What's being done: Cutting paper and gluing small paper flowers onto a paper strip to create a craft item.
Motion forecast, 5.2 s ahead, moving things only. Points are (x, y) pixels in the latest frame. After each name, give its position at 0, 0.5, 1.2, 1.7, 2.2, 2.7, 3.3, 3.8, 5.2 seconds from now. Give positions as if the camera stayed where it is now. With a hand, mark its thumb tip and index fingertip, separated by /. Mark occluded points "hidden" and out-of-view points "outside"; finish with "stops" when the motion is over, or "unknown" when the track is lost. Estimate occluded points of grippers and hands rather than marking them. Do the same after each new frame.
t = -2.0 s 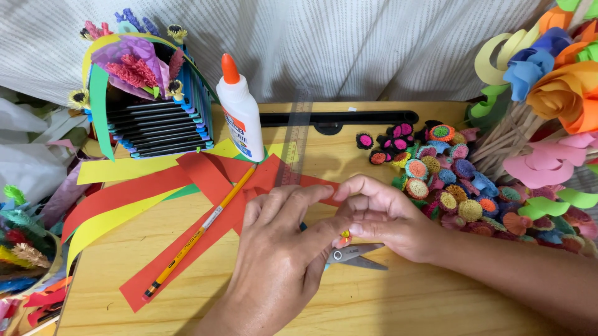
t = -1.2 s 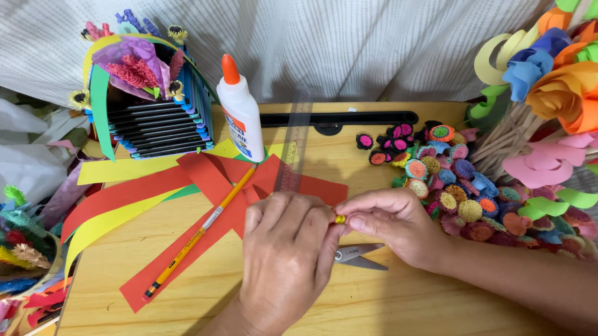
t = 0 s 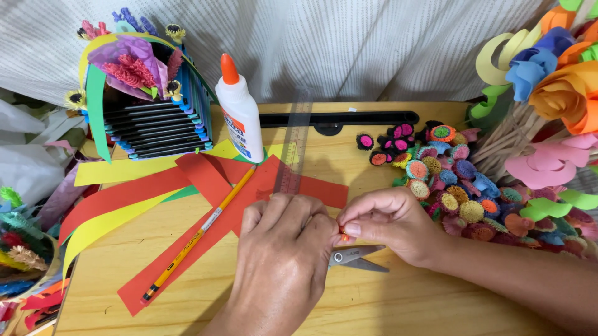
small red paper flower with yellow center: (343, 232) (344, 232) (335, 222) (330, 217) (342, 221) (340, 220) (343, 230) (346, 238) (343, 222)
left hand: (331, 227)/(328, 234) (335, 229)/(336, 220) (327, 225)/(329, 212) (332, 218)/(318, 214) (354, 223)/(333, 224) (336, 226)/(329, 226) (330, 225)/(328, 227) (326, 237)/(352, 220) (353, 228)/(332, 218)
right hand: (346, 231)/(341, 225) (351, 232)/(341, 227) (357, 202)/(336, 196) (354, 219)/(332, 208) (348, 221)/(345, 219) (349, 219)/(342, 215) (351, 226)/(341, 222) (348, 231)/(331, 196) (350, 223)/(342, 215)

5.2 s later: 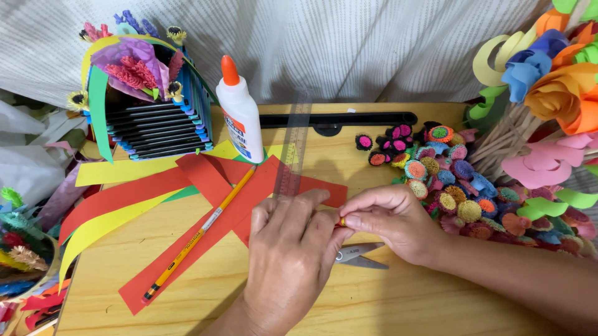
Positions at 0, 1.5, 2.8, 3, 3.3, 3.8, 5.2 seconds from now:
small red paper flower with yellow center: (342, 221) (342, 236) (341, 216) (345, 220) (343, 216) (341, 217) (343, 236)
left hand: (352, 226)/(332, 217) (334, 229)/(328, 229) (340, 220)/(330, 213) (353, 217)/(338, 215) (347, 222)/(336, 211) (327, 219)/(328, 227) (330, 231)/(331, 234)
right hand: (349, 222)/(341, 215) (348, 234)/(339, 226) (354, 217)/(341, 210) (350, 222)/(346, 213) (353, 212)/(349, 205) (350, 215)/(344, 209) (348, 234)/(346, 225)

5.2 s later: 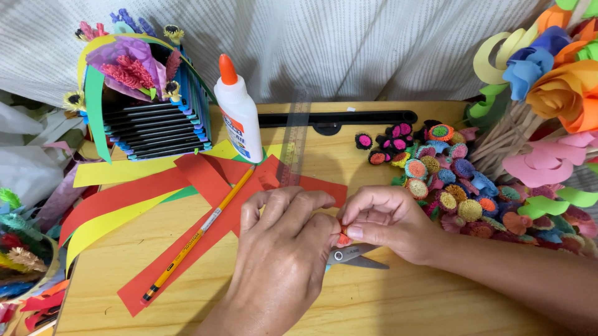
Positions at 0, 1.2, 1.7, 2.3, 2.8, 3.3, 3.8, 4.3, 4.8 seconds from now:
small red paper flower with yellow center: (343, 236) hidden (343, 228) (330, 214) (344, 221) (341, 219) (341, 223) (344, 226) (348, 232)
left hand: (329, 231)/(330, 234) (335, 236)/(349, 226) (338, 234)/(339, 225) (328, 218)/(320, 212) (351, 224)/(333, 218) (338, 227)/(325, 231) (325, 225)/(324, 236) (330, 229)/(330, 226) (334, 232)/(332, 239)
right hand: (348, 233)/(346, 225) (343, 249)/(331, 204) (346, 243)/(343, 218) (349, 235)/(334, 203) (352, 225)/(341, 214) (349, 223)/(339, 210) (348, 239)/(337, 217) (346, 244)/(339, 222) (343, 249)/(342, 228)

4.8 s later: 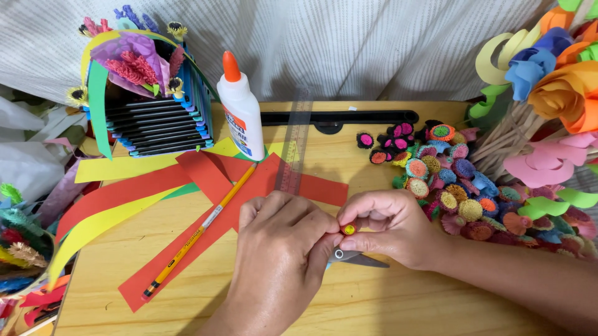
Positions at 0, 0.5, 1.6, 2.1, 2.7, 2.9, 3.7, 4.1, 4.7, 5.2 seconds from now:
small red paper flower with yellow center: (349, 230) (351, 230) (344, 225) (342, 231) (345, 243) (345, 236) (340, 224) stops
left hand: (335, 230)/(333, 237) (330, 231)/(331, 232) (333, 225)/(330, 230) (329, 227)/(330, 229) (333, 239)/(351, 216) (342, 234)/(349, 224) (340, 220)/(330, 223) (345, 225)/(334, 215) (323, 226)/(326, 227) (329, 227)/(326, 229)
right hand: (344, 247)/(343, 226) (348, 245)/(343, 227) (354, 223)/(339, 222) (346, 228)/(342, 224) (348, 239)/(324, 200) (347, 236)/(324, 181) (342, 227)/(330, 188) stops

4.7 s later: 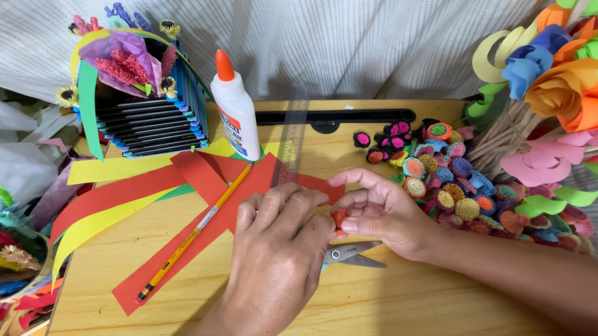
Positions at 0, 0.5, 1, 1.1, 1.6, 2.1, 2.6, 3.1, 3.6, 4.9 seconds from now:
small red paper flower with yellow center: (340, 220) (341, 222) (344, 240) (344, 245) (334, 220) (331, 218) (338, 225) (338, 220) (337, 219) (338, 228)
left hand: (322, 226)/(324, 228) (328, 228)/(325, 230) (338, 234)/(346, 210) (335, 241)/(351, 216) (326, 225)/(327, 216) (330, 218)/(319, 217) (347, 225)/(325, 221) (336, 225)/(333, 224) (338, 227)/(332, 229) (322, 231)/(344, 204)
right hand: (342, 228)/(330, 187) (343, 225)/(331, 186) (343, 242)/(322, 193) (345, 242)/(319, 189) (357, 213)/(328, 180) (350, 222)/(330, 212) (346, 227)/(337, 218) (346, 221)/(339, 212) (345, 219)/(340, 210) (345, 225)/(333, 207)

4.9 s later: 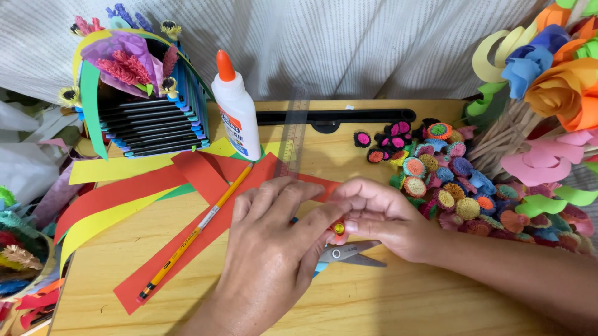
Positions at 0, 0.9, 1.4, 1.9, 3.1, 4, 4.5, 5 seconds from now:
small red paper flower with yellow center: (338, 228) (327, 214) (341, 224) (336, 217) (342, 236) (336, 222) stops
left hand: (322, 231)/(344, 204) (329, 215)/(314, 216) (351, 226)/(334, 216) (339, 230)/(332, 232) (328, 241)/(348, 218) (340, 225)/(328, 216) (340, 228)/(327, 222) (331, 224)/(324, 224)
right hand: (345, 225)/(333, 207) (347, 224)/(329, 206) (345, 227)/(340, 215) (347, 219)/(340, 209) (347, 233)/(328, 203) (346, 224)/(340, 218) (344, 217)/(344, 211) (343, 221)/(340, 216)

